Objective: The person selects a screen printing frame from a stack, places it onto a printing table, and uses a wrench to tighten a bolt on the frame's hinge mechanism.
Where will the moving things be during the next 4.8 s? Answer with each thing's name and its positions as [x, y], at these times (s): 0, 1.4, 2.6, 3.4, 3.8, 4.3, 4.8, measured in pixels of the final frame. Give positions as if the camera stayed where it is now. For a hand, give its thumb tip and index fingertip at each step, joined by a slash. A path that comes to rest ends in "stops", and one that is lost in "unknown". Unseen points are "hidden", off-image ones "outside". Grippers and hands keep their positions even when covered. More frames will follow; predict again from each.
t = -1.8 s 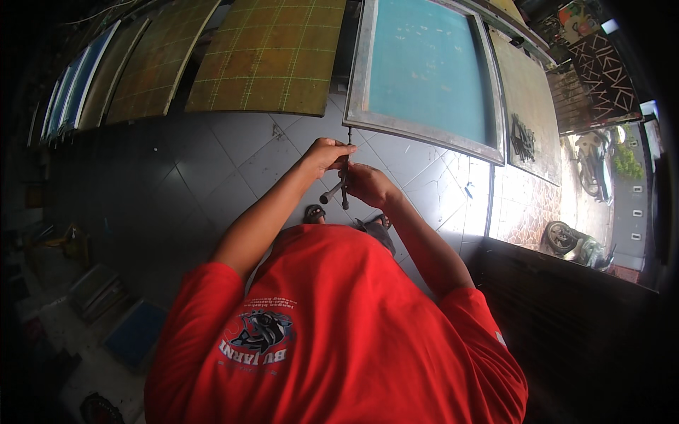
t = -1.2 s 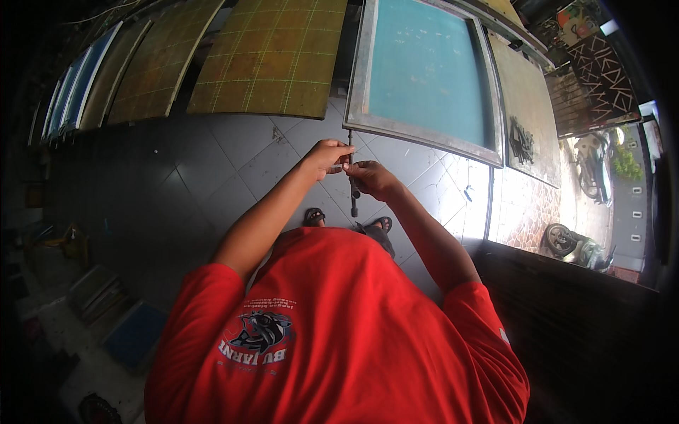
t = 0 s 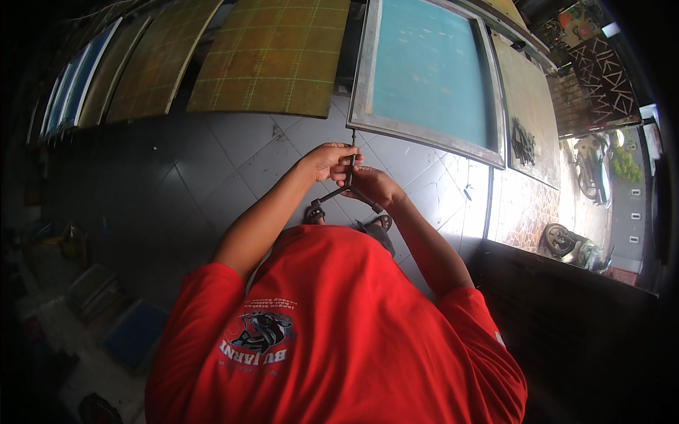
left hand: [356, 146]/[359, 154] [355, 145]/[358, 153] [312, 170]/[338, 178] [341, 178]/[342, 179] [326, 182]/[349, 199] [354, 200]/[340, 177] [337, 195]/[350, 209]
right hand: [357, 165]/[342, 170] [352, 167]/[343, 169] [356, 160]/[352, 167] [348, 162]/[337, 163] stops

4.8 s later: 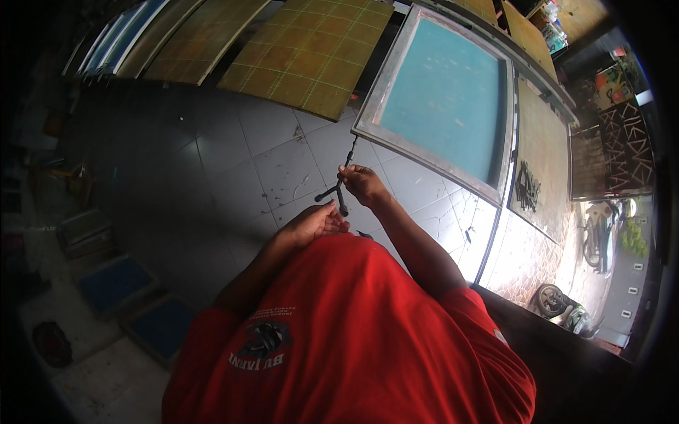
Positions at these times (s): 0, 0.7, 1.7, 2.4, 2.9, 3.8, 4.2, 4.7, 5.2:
Y-shaped metal socket wrench: [338, 187] [335, 185] [337, 183] [332, 189] [334, 189] [319, 189] [276, 195] [265, 186] [265, 182]
left hand: [328, 193]/[338, 210] [310, 183]/[328, 197] [308, 175]/[345, 192] [319, 194]/[337, 192] [346, 193]/[324, 192] [293, 179]/[330, 189] [250, 185]/[287, 195] [238, 176]/[274, 186] [240, 168]/[274, 181]
right hand: [342, 165]/[343, 174] [346, 163]/[340, 167] [360, 147]/[348, 151] [355, 148]/[348, 152] [351, 150]/[343, 150] [350, 143]/[340, 147] [356, 150]/[352, 153] stops

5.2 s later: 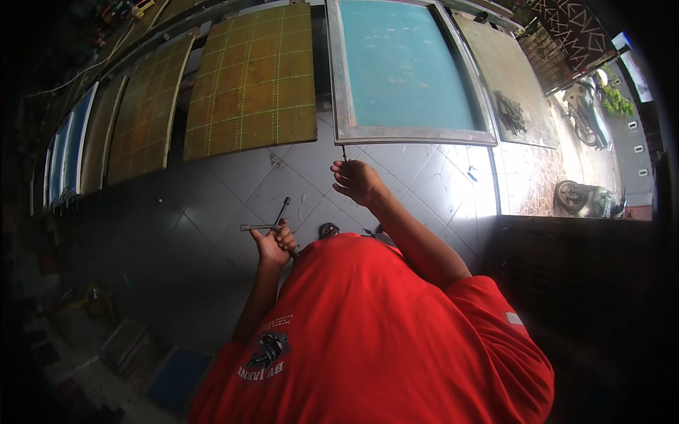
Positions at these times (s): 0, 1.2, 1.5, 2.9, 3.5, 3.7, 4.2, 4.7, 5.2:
Y-shaped metal socket wrench: [276, 227] [273, 224] [273, 224] [352, 187] [465, 143] [491, 141] [536, 111] [530, 109] [530, 109]
aluminium screen printing frame with turquoise mesh: [401, 64] [401, 64] [401, 64] [401, 64] [401, 64] [401, 64] [398, 66] [381, 71] [387, 68]
long dark metal bolt: [344, 153] [343, 154] [345, 154] [517, 126] hidden hidden hidden hidden hidden
left hand: [246, 226]/[284, 222] [247, 225]/[283, 219] [245, 225]/[281, 219] [324, 181]/[354, 184] [473, 150]/[459, 138] [500, 152]/[489, 131] [372, 106]/[350, 95] [327, 106]/[311, 119] [309, 105]/[305, 126]
right hand: [343, 162]/[343, 165] [340, 164]/[342, 170] [344, 162]/[344, 169] [518, 124]/[519, 125] [511, 147]/[499, 147] [498, 158]/[492, 159] [536, 119]/[532, 120] [496, 116]/[500, 107] [486, 121]/[482, 120]

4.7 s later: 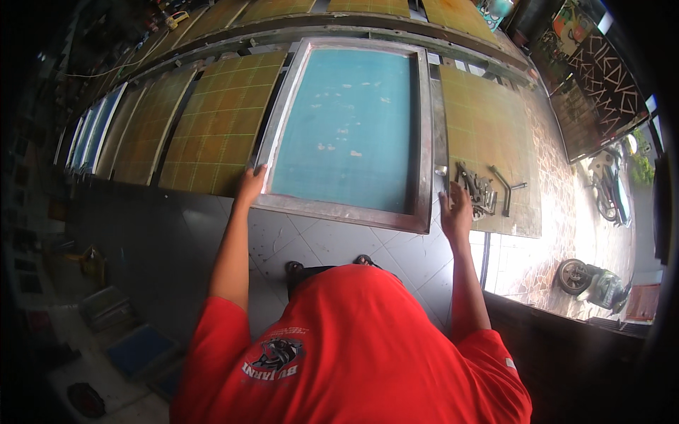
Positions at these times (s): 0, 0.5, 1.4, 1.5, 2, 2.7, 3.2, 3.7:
aluminium screen printing frame with turquoise mesh: [348, 127] [339, 128] [167, 118] [160, 119] stops
left hand: [265, 164]/[256, 172] [240, 164]/[243, 180] [116, 161]/[120, 171] [114, 162]/[117, 171] [115, 151]/[120, 160] [122, 144]/[122, 148] [123, 184]/[125, 184] [209, 231]/[211, 234]
right hand: [447, 196]/[458, 184] [425, 202]/[430, 198] [186, 164]/[195, 153] [178, 159]/[188, 148] [172, 153]/[181, 145] [173, 156]/[178, 148] [176, 166]/[185, 155] [282, 254]/[286, 250]

